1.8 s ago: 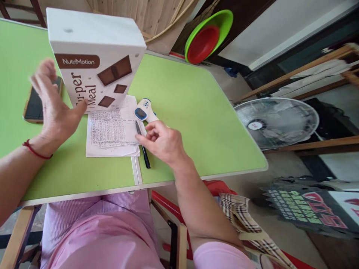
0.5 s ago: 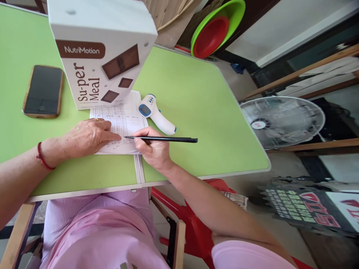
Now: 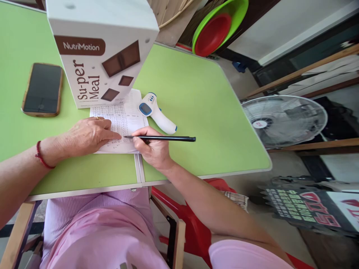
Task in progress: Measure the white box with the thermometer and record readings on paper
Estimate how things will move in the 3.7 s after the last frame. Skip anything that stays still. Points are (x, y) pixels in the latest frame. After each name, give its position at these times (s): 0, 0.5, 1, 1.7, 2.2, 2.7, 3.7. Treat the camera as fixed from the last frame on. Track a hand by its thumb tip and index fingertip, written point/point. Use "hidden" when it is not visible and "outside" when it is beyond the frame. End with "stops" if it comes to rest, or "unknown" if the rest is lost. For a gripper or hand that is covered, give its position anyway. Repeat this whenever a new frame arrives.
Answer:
black pen: (160, 138) (161, 137) (161, 137) (163, 137) stops
right hand: (133, 138)/(132, 139) (135, 138)/(134, 138) (135, 138)/(134, 138) (137, 138)/(135, 139) stops

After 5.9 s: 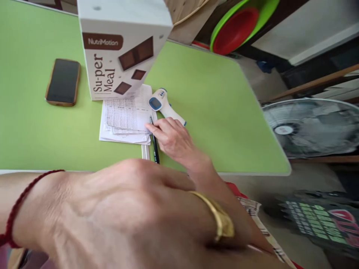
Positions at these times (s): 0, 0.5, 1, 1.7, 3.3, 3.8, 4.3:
white NutriMotion box: (120, 51) (120, 51) (112, 47) (120, 62) (123, 58) (89, 30) (86, 30)
white and blue infrared thermometer: (165, 106) (158, 104) (167, 88) (134, 114) (135, 114) (165, 98) (169, 102)
right hand: (152, 130)/(140, 128) (149, 110)/(159, 94) (153, 106)/(155, 102) (123, 127)/(126, 127) (123, 126)/(126, 128) (160, 104)/(165, 101) (144, 131)/(140, 128)

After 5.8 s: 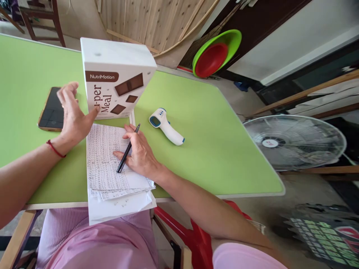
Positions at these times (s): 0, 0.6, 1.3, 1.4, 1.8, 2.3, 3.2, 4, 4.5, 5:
black pen: (128, 149) (139, 137) (163, 143) (181, 151) (202, 150) (147, 138) (154, 121) (149, 116) (144, 119) (142, 120)
stack of handwritten paper sheets: (118, 172) (118, 156) (122, 155) (124, 145) (133, 135) (116, 169) stops
left hand: (102, 111)/(83, 88) (116, 214)/(139, 175) unknown
right hand: (114, 153)/(121, 140) (129, 139)/(127, 134) (139, 135)/(147, 128) (155, 137)/(164, 126) (185, 138)/(198, 134) (132, 133)/(143, 131) (135, 129)/(135, 127) (132, 124)/(132, 122) (126, 129)/(128, 131) (125, 129)/(127, 131)

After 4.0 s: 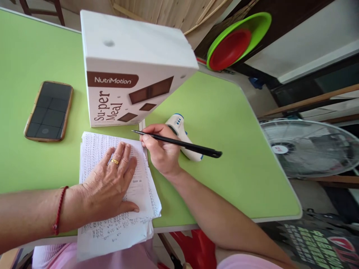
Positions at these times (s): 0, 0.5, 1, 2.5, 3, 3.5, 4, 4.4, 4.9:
black pen: (177, 143) (166, 145) (164, 145) (164, 145) (165, 144) stops
right hand: (142, 135)/(143, 133) (134, 140)/(136, 144) (133, 140)/(135, 143) (133, 140)/(134, 144) (134, 139)/(136, 143) stops

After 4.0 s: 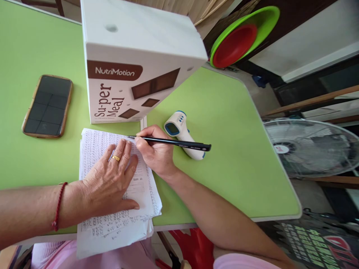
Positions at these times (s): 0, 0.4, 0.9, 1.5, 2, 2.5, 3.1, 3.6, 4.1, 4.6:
black pen: (169, 142) (171, 142) (168, 141) (169, 142) (172, 142) (171, 142) (171, 141) (171, 141) (197, 155) (157, 156)
left hand: (139, 203)/(135, 154) (138, 204)/(134, 155) (138, 203)/(135, 155) (139, 203)/(135, 155) (139, 203)/(134, 156) (139, 204)/(134, 155) (139, 204)/(134, 155) (138, 203)/(133, 156) (135, 195)/(133, 154) (134, 197)/(132, 154)
right hand: (137, 137)/(139, 140) (138, 137)/(140, 140) (137, 138)/(138, 140) (138, 137)/(139, 140) (141, 137)/(142, 141) (140, 137)/(142, 141) (140, 136)/(141, 140) (140, 136)/(142, 139) (152, 129)/(144, 125) (156, 129)/(147, 132)

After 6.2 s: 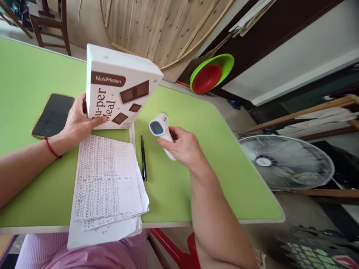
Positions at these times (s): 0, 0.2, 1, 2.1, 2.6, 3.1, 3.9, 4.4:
white NutriMotion box: hidden (122, 81) (126, 108) hidden (113, 87) (113, 89) (118, 89) (118, 89)
black pen: (144, 158) (144, 158) (144, 158) (144, 158) (144, 158) (144, 158) (144, 158) (169, 154)
white and blue infrared thermometer: (163, 133) (178, 144) (136, 156) (136, 156) (159, 149) (157, 138) (154, 133) (154, 133)
right hand: (156, 141)/(160, 138) (158, 160)/(156, 151) (119, 172)/(125, 165) (118, 168)/(129, 168) (132, 163)/(141, 162) (149, 145)/(157, 145) (140, 152)/(136, 143) (150, 144)/(149, 140)

